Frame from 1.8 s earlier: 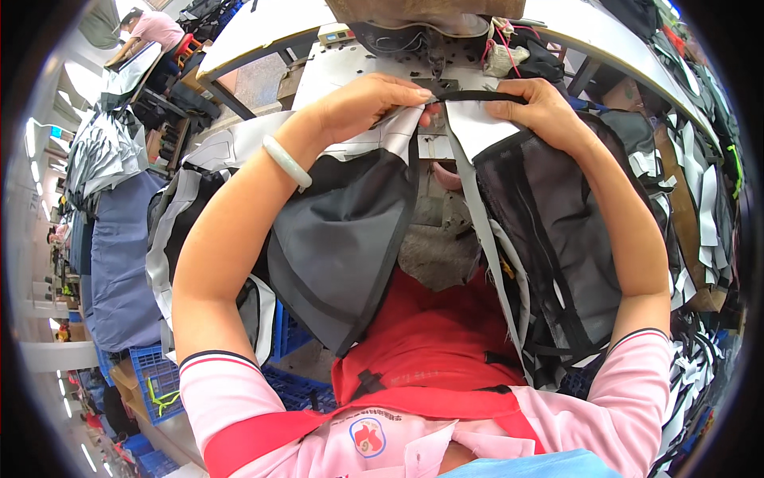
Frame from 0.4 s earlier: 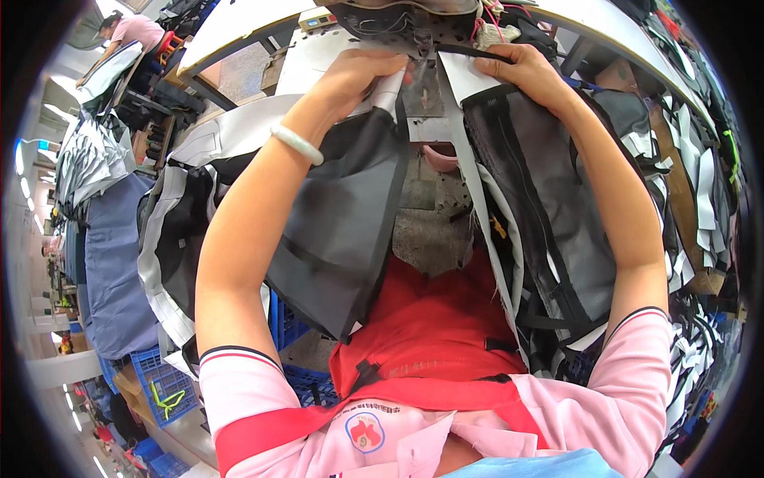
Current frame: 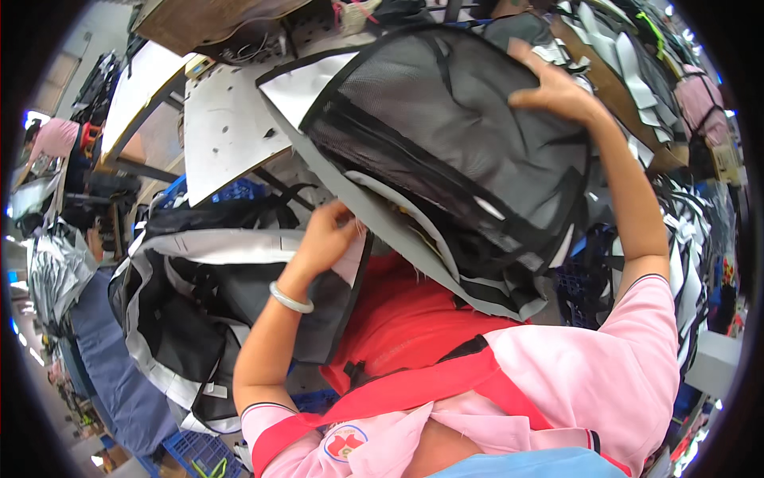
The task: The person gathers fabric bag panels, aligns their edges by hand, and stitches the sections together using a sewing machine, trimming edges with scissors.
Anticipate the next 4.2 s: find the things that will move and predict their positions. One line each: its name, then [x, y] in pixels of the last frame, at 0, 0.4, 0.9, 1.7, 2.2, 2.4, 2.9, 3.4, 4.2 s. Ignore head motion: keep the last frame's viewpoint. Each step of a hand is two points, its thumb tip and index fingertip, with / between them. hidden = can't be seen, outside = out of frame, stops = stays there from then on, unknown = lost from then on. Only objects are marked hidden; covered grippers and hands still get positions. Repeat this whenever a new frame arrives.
black and grey bag panel with white trim: [442, 155] [483, 79] outside [527, 32] stops
black and grey bag panel with white trim: [221, 299] [217, 324] [214, 323] [216, 322] [206, 364] [218, 349] [257, 303] [320, 279] [397, 300]
left hand: [360, 219]/[366, 213] [371, 235]/[369, 231] [372, 234]/[369, 229] [371, 244]/[370, 243] [59, 388]/[58, 381] [60, 328]/[66, 305] [134, 344]/[145, 339] [301, 304]/[308, 313] [373, 272]/[383, 263]

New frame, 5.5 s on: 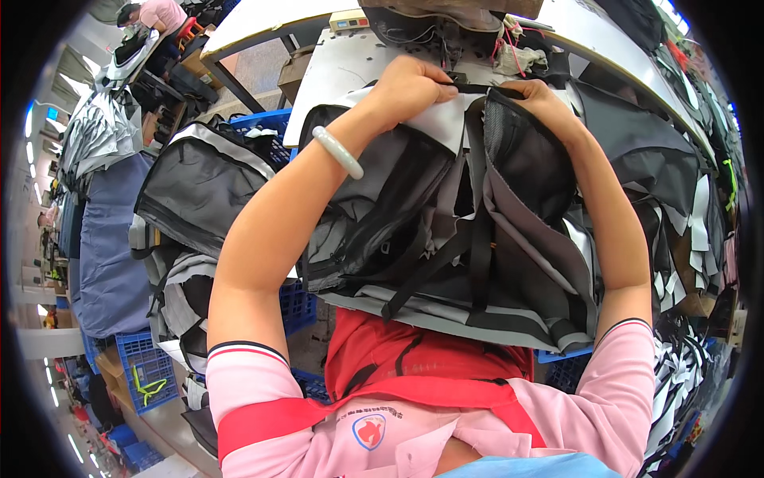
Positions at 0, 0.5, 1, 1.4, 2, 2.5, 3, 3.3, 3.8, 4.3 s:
black and grey bag panel with white trim: [454, 227] [451, 224] [447, 225] [447, 229] [446, 240] [405, 261] [439, 282] [537, 315] [539, 376] [566, 287]
black and grey bag panel with white trim: [197, 209] [197, 209] [197, 209] [197, 209] [197, 209] [197, 209] [197, 209] [202, 339] [298, 371] [334, 287]
left hand: [456, 94]/[451, 89] [447, 89]/[439, 84] [442, 79]/[440, 71] [446, 75]/[442, 68] [433, 66]/[428, 60] [534, 351]/[532, 346] [295, 259]/[297, 240] [369, 386]/[376, 382] [447, 351]/[425, 334] [454, 177]/[452, 176]
right hand: [493, 102]/[487, 103] [484, 94]/[477, 91] [480, 84]/[471, 80] [483, 80]/[474, 80] [519, 82]/[507, 83] [449, 206]/[449, 175] [584, 215]/[596, 228] [681, 263]/[684, 278] [504, 339]/[517, 317] [540, 170]/[545, 174]

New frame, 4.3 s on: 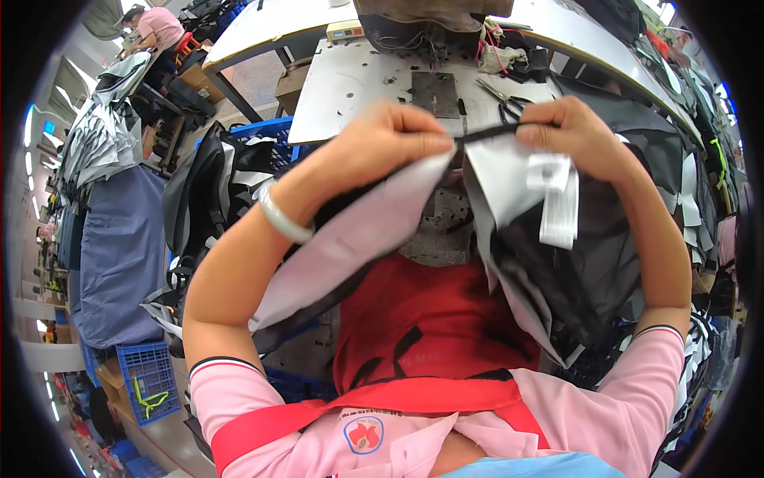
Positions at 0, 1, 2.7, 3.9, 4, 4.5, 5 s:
black and grey bag panel with white trim: [561, 245] [530, 177] [663, 261] [653, 264] [640, 249] [642, 253] [631, 245]
black and grey bag panel with white trim: [346, 245] [362, 200] [394, 236] [403, 232] [388, 239] [390, 234] [378, 251]
left hand: [449, 148]/[448, 151] [424, 73]/[425, 71] [456, 257]/[454, 261] [453, 265]/[454, 267] [440, 268]/[441, 269] [436, 260]/[438, 259] [466, 270]/[465, 262]
right hand: [524, 140]/[530, 145] [479, 80]/[480, 82] [578, 213]/[579, 210] [617, 257]/[606, 246] [611, 243]/[597, 233] [627, 223]/[638, 213] [620, 210]/[633, 194]

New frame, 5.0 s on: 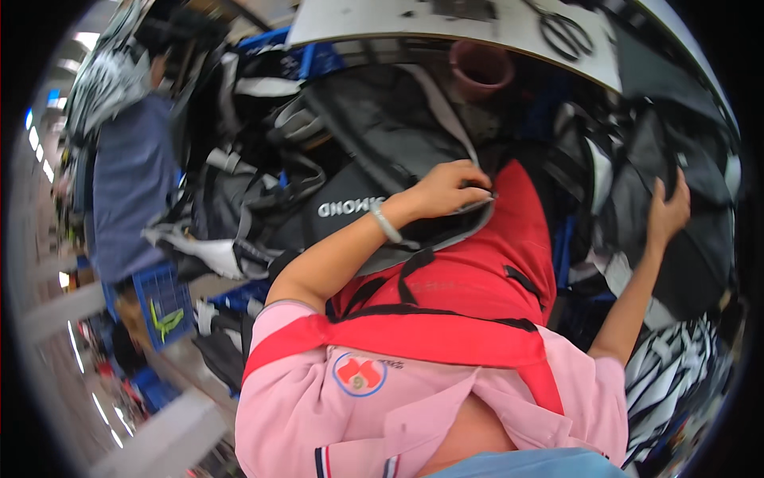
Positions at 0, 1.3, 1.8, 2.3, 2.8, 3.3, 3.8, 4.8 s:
black and grey bag panel with white trim: [668, 221] [652, 210] stops
black and grey bag panel with white trim: [376, 161] [383, 175] [377, 178] [359, 151] [375, 165] [360, 168] [354, 172] [421, 118]
black and grey bag panel with white trim: [215, 215] [215, 215] [215, 215] [215, 215] [215, 215] [227, 243] hidden hidden
left hand: [485, 197]/[485, 188] [438, 184]/[446, 183] [413, 179]/[427, 172] [262, 68]/[267, 67] [304, 167]/[304, 172] [284, 189]/[289, 188] outside/[418, 1] outside
right hand: [663, 178]/[679, 167] [357, 72]/[353, 70] [347, 105]/[350, 99] [472, 153]/[487, 151] [454, 140]/[462, 137] [444, 136]/[456, 133] [481, 128]/[499, 109] outside/[499, 1]

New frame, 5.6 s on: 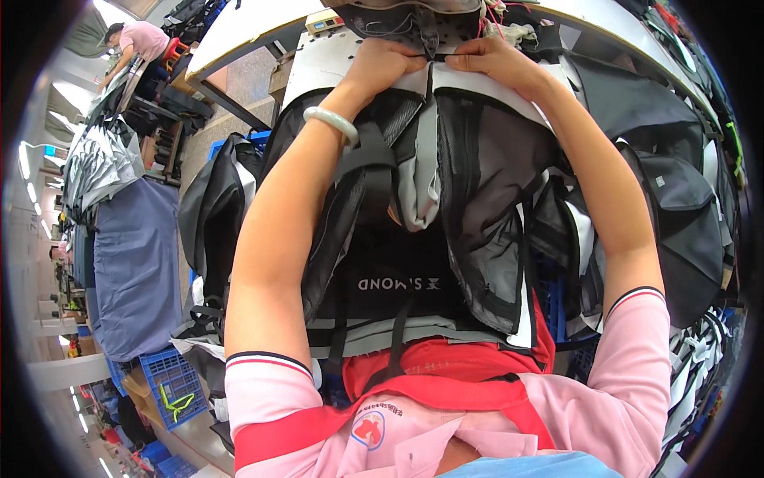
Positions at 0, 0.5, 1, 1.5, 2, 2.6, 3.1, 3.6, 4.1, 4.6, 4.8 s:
black and grey bag panel with white trim: [418, 221] [417, 221] [377, 264] [375, 277] [456, 287] [545, 300] [543, 260] [529, 214] [526, 200] [517, 194] [517, 200]
black and grey bag panel with white trim: hidden hidden [235, 353] [235, 353] [225, 373] [317, 396] [323, 316] [334, 248] [338, 234] [345, 217] [338, 223]
left hand: [423, 63]/[418, 58] [418, 55]/[413, 49] [476, 219]/[474, 207] [495, 383]/[504, 376] [326, 371]/[319, 364] [495, 314]/[481, 286] [448, 134]/[433, 124] [436, 91]/[428, 91] [431, 76]/[422, 74] [425, 62]/[421, 58] [382, 59]/[383, 62]
right hand: [447, 61]/[453, 69] [451, 53]/[453, 57] [506, 101]/[496, 106] [491, 177]/[494, 164] [661, 214]/[652, 193] [533, 306]/[550, 273] [503, 141]/[522, 133] [471, 86]/[495, 90] [460, 72]/[472, 74] [453, 63]/[456, 63] [482, 57]/[484, 61]

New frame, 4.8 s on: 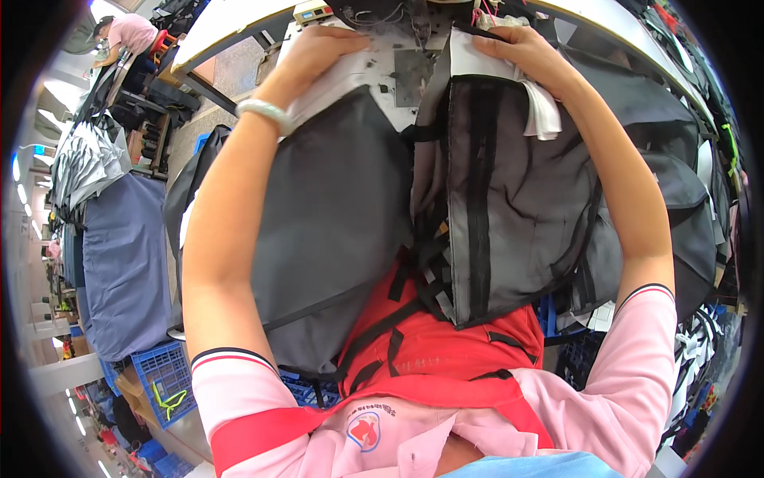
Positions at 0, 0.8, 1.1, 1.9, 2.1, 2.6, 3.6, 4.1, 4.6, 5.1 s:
black and grey bag panel with white trim: [507, 191] [492, 243] [496, 232] [568, 226] [577, 235] [608, 303] [639, 102] stops
black and grey bag panel with white trim: [322, 215] [269, 273] [269, 273] [269, 273] [269, 273] [269, 273] [269, 273] [269, 273] [269, 273] [268, 297]
left hand: [367, 45]/[369, 49] [439, 237]/[432, 191] [442, 266]/[434, 212] [625, 251]/[704, 186] unknown
right hand: [473, 44]/[475, 48] [525, 318]/[502, 286] [508, 274]/[503, 268] [515, 340]/[591, 298] [440, 324]/[522, 269] [714, 222]/[707, 190] [641, 135]/[639, 140] [661, 178]/[665, 172] [490, 238]/[468, 210] [386, 247]/[382, 239]

